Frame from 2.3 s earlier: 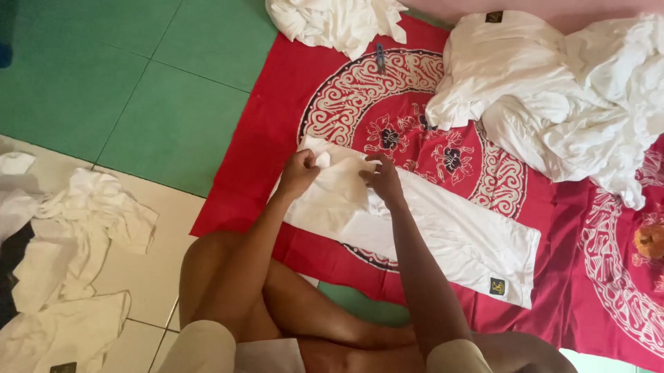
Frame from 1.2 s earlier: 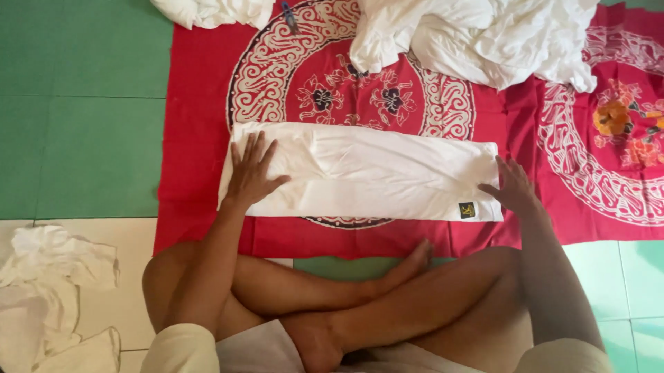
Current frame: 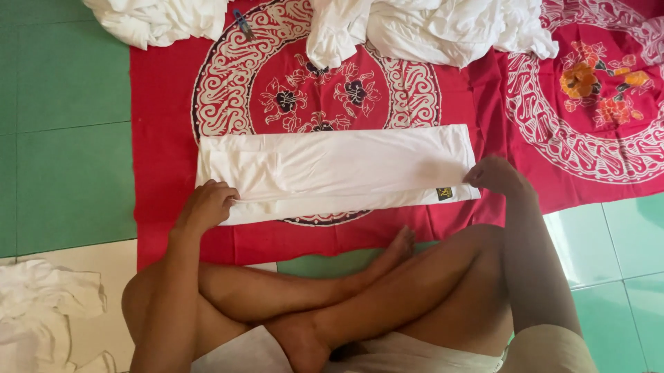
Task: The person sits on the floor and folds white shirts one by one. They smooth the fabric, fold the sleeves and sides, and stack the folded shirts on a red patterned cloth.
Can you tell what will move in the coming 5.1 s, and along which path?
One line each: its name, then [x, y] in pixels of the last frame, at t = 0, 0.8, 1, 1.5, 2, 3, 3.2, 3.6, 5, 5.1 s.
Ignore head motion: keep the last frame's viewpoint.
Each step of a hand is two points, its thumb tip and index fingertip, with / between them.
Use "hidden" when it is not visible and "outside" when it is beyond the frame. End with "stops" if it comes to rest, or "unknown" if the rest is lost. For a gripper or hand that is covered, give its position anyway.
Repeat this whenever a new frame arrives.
white T-shirt with black label: [337, 173] [336, 173] [335, 172] [341, 174] [344, 172] [340, 169] [342, 170] [350, 172] [318, 171] [317, 173]
left hand: [232, 201]/[233, 203] [258, 179]/[234, 147] [260, 180]/[233, 146] [256, 174]/[228, 144] [258, 178]/[236, 144] [195, 140]/[199, 137] [205, 145]/[196, 131] [255, 184]/[233, 152] [412, 174]/[401, 151] [423, 185]/[417, 150]
right hand: [468, 184]/[465, 180] [417, 160]/[432, 131] [438, 149]/[447, 128] [446, 162]/[468, 160] [453, 160]/[468, 162] [452, 169]/[468, 165] [453, 172]/[470, 167] [462, 169]/[476, 170] [416, 175]/[413, 127] [418, 191]/[404, 140]

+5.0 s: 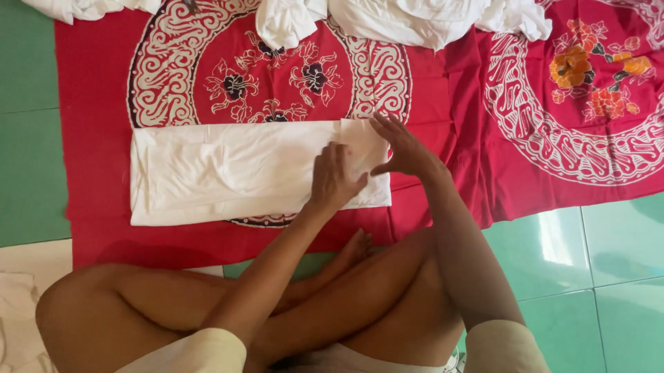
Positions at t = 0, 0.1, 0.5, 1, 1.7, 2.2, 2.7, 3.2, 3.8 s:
white T-shirt with black label: [259, 172] [260, 173] [257, 172] [253, 171] [200, 176] [184, 178] [178, 182] [108, 131] [244, 180]
left hand: [366, 176]/[352, 152] [377, 189]/[371, 149] [378, 205]/[369, 156] [402, 200]/[391, 194] [190, 214]/[178, 200] [145, 211]/[140, 208] [139, 219]/[127, 219] [7, 164]/outside [218, 254]/[222, 246]
right hand: [371, 177]/[369, 122] [375, 194]/[360, 137] [395, 195]/[395, 122] [391, 150]/[372, 145] [202, 129]/[202, 117] [129, 143]/[130, 128] [127, 140]/[126, 133] [191, 65]/[180, 46] [305, 225]/[298, 217]

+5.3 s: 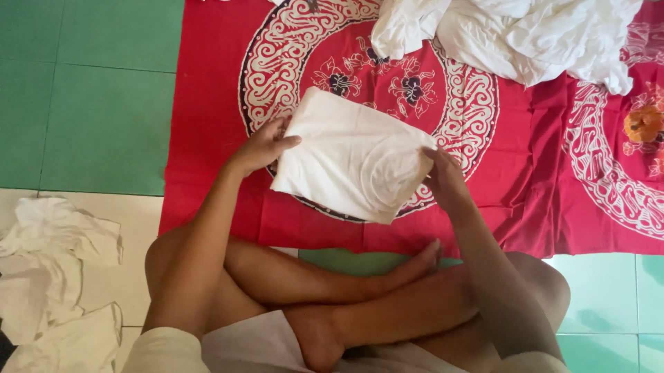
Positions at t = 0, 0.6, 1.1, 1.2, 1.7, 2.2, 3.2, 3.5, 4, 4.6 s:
white T-shirt with black label: [353, 155] [340, 166] [343, 163] [341, 159] [237, 67] [220, 63] [222, 56] [222, 57] [220, 55] [217, 50]
left hand: [307, 135]/[304, 130] [299, 149]/[287, 147] [293, 148]/[291, 129] [288, 150]/[285, 129] [217, 115]/[190, 100] [216, 106]/[195, 113] [216, 104]/[214, 105] [217, 105]/[216, 108] [213, 100]/[212, 104] [211, 100]/[210, 99]
right hand: [425, 150]/[421, 146] [386, 175]/[392, 172] [385, 171]/[395, 139] [382, 157]/[384, 123] [265, 17]/outside [238, 13]/outside outside outside outside outside

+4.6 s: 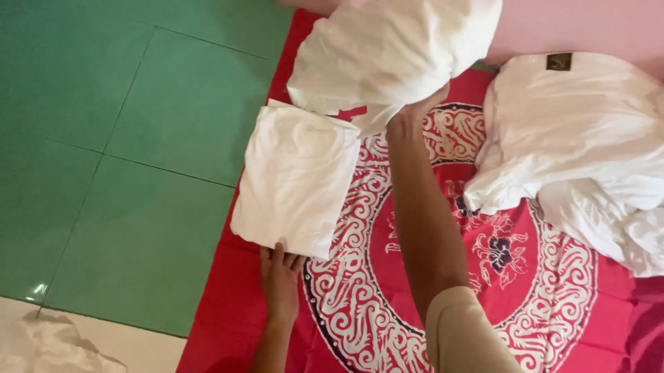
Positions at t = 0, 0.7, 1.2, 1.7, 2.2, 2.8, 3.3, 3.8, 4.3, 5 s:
white T-shirt with black label: [297, 178] [293, 181] [294, 182] [285, 179] [296, 169] [321, 75] [323, 69] [320, 76] [314, 119] [314, 119]
bundle of crumpled white shirts: [394, 52] [500, 291] [441, 296] [432, 275] [432, 275] [432, 275] [432, 275] [432, 275] [432, 275] [438, 291]
left hand: [280, 243]/[275, 228] [264, 238]/[262, 224] [267, 239]/[266, 225] [261, 240]/[252, 227] [269, 239]/[239, 216] [321, 139]/[303, 118] [281, 127]/[274, 114] [263, 130]/[239, 123] [339, 317]/[342, 284] outside/[418, 362]
right hand: [418, 60]/[413, 52] [501, 268]/[498, 245] outside/[477, 331] [319, 128]/[332, 102] [322, 122]/[314, 104] [354, 40]/[348, 21] [322, 145]/[332, 121] [326, 140]/[331, 122] [461, 308]/[474, 281] [523, 364]/[510, 363]

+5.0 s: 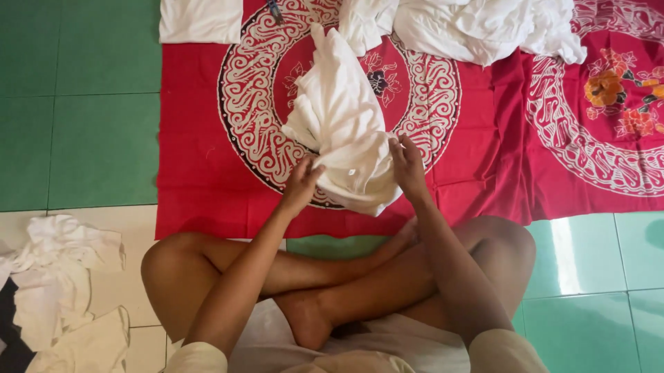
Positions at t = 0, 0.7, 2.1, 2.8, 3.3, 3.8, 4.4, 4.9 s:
bundle of crumpled white shirts: [345, 130] [326, 128] [337, 116] [440, 149] [434, 155] [430, 130] [453, 137] [449, 136]
crumpled white T-shirt: hidden [282, 140] [289, 145] [308, 160] [299, 161] [311, 160] [313, 151] [317, 153]
left hand: [325, 165]/[324, 162] [283, 164]/[265, 143] [266, 158]/[268, 136] [243, 137]/[242, 133] [209, 135]/[222, 134] [206, 154]/[210, 156] [272, 154]/[231, 146] [286, 165]/[248, 152]
right hand: [397, 137]/[393, 144] [284, 138]/[278, 112] [406, 79]/[402, 92] [520, 113]/[546, 111] [390, 144]/[386, 132] [484, 97]/[470, 110] [405, 180]/[420, 120] [431, 140]/[435, 118]

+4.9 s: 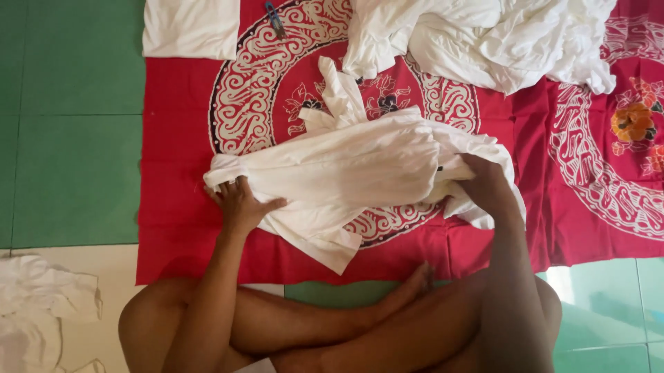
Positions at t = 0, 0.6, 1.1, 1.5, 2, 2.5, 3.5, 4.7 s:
bundle of crumpled white shirts: [467, 171] [540, 119] [515, 74] [499, 30] outside outside outside outside
crumpled white T-shirt: [322, 186] [314, 182] [320, 180] [323, 175] [328, 179] [335, 172] [330, 189] [332, 188]
left hand: [288, 202]/[245, 184] [289, 202]/[246, 184] [290, 201]/[247, 183] [290, 200]/[245, 179] [281, 190]/[239, 172] [276, 198]/[239, 186] [287, 256]/[234, 208] [231, 192]/[188, 166]
right hand: [450, 180]/[455, 154] [566, 127]/[565, 106] [576, 39]/[575, 16] outside outside outside [403, 224]/[441, 175] [456, 154]/[462, 149]

